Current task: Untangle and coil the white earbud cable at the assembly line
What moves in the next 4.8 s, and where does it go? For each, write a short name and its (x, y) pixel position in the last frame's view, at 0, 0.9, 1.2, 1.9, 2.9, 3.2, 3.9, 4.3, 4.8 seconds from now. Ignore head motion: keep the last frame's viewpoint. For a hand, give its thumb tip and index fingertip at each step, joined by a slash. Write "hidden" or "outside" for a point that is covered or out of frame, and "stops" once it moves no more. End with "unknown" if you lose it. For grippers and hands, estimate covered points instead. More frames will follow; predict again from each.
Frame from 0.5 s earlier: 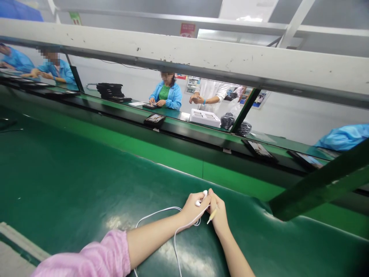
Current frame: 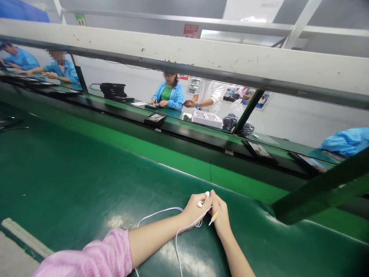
white wired earbuds: (201, 214) (202, 213) (205, 219) (207, 221) (207, 220) (207, 220) (206, 220) (206, 221) (203, 215)
left hand: (216, 196)/(208, 207) (221, 202)/(213, 206) (229, 221)/(214, 217) (221, 220)/(213, 217) (230, 224)/(213, 218) (229, 223)/(213, 218) (229, 224)/(213, 218) (229, 224)/(212, 217) (224, 209)/(212, 211)
right hand: (211, 191)/(210, 204) (213, 190)/(212, 193) (216, 190)/(213, 194) (216, 189)/(213, 193) (214, 190)/(212, 193) stops

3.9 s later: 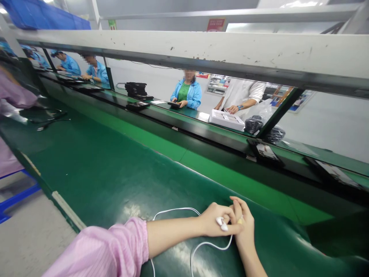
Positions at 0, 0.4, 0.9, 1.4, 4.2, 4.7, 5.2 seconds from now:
white wired earbuds: (223, 228) (223, 228) (220, 222) (216, 216) (217, 213) (218, 216) (217, 217)
left hand: (251, 238)/(231, 227) (252, 238)/(230, 226) (246, 220)/(230, 220) (233, 198)/(224, 208) (236, 204)/(228, 209) stops

